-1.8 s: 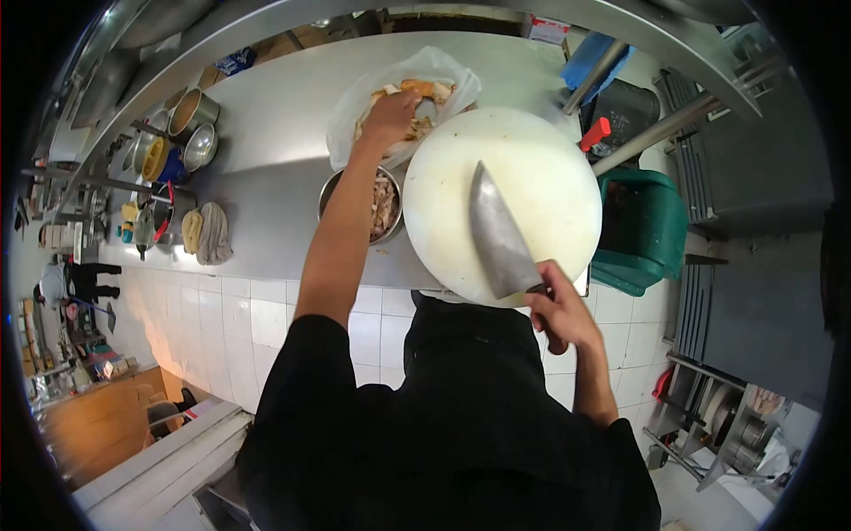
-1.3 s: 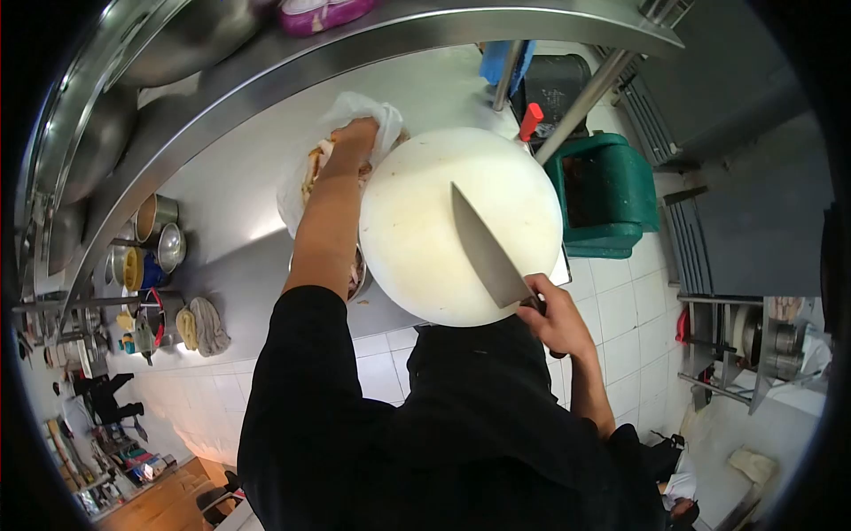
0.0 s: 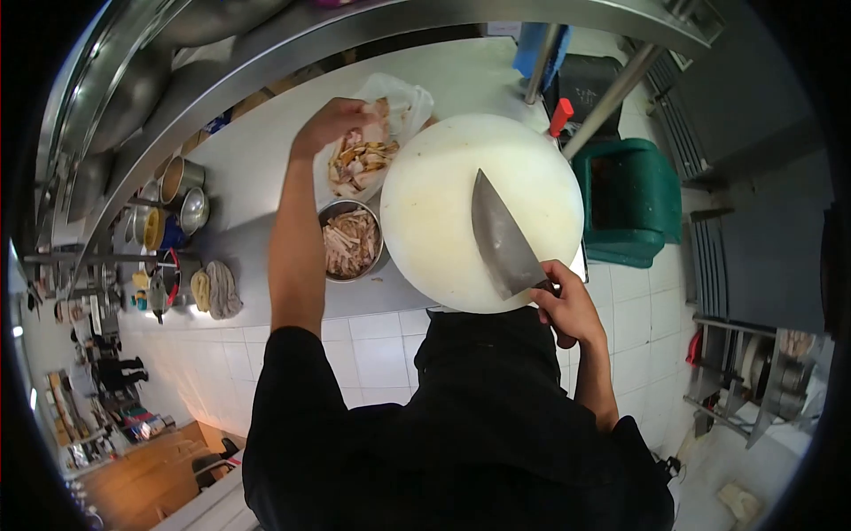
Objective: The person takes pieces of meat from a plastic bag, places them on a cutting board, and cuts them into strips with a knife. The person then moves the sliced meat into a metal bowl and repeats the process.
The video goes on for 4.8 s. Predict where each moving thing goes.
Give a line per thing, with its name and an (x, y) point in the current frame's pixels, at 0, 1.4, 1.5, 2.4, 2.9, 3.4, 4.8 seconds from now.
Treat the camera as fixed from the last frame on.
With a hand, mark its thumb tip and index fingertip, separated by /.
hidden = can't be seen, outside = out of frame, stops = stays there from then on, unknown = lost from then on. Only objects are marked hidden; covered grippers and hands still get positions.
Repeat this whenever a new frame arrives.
large kitchen knife with brown handle: (507, 247) (467, 186) (462, 193) (466, 174) (468, 180) (478, 194) (459, 200)
piece of pork with golden skin: (375, 121) (458, 220) (457, 222) (454, 223) (454, 222) (454, 223) (461, 232)
left hand: (374, 118)/(372, 124) (440, 229)/(440, 224) (440, 229)/(440, 223) (436, 229)/(438, 220) (438, 226)/(437, 220) (437, 223)/(434, 220) (448, 232)/(449, 222)
right hand: (532, 293)/(532, 276) (505, 227)/(506, 219) (503, 227)/(504, 217) (498, 207)/(504, 193) (501, 212)/(505, 200) (509, 221)/(514, 207) (488, 216)/(479, 194)

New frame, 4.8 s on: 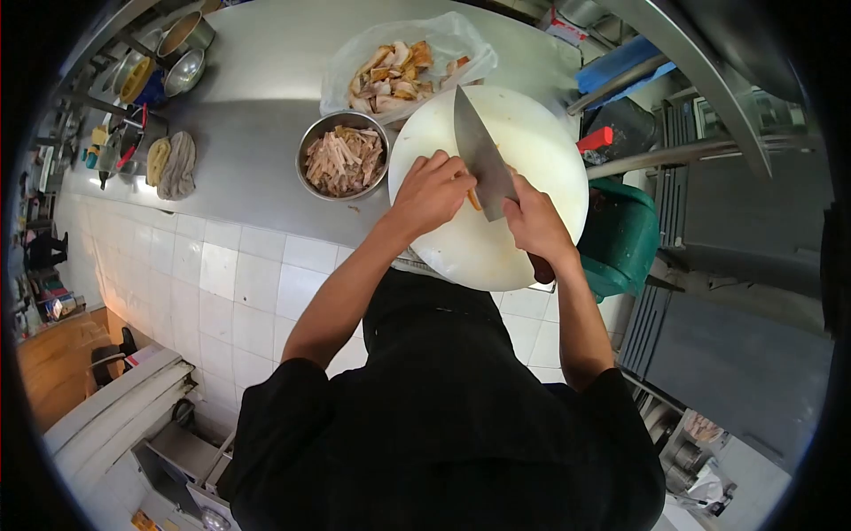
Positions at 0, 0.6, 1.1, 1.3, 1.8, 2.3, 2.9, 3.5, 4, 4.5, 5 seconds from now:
large kitchen knife with brown handle: (487, 166) (521, 184) (495, 186) (488, 187) (485, 183) (508, 179) (542, 169) (568, 229) (509, 218) (529, 187) (615, 277)
small bunch of sliced pork strips: hidden hidden (513, 181) (513, 181) (513, 181) (513, 181) (513, 181) (513, 181) (421, 170) (322, 167) (341, 164)
left hand: (460, 192)/(467, 183) (458, 197)/(467, 188) (457, 188)/(466, 181) (456, 188)/(468, 184) (455, 187)/(466, 182) (450, 187)/(458, 183) (411, 114)/(416, 101) (490, 175)/(482, 141) (505, 175)/(493, 138) (373, 145)/(373, 108) (541, 238)/(551, 238)
right hand: (509, 194)/(509, 170) (539, 227)/(543, 216) (514, 229)/(520, 225) (514, 231)/(519, 221) (511, 216)/(516, 202) (516, 215)/(517, 205) (554, 231)/(557, 209) (585, 265)/(580, 261) (521, 226)/(537, 229) (557, 211)/(567, 212) (629, 301)/(637, 306)

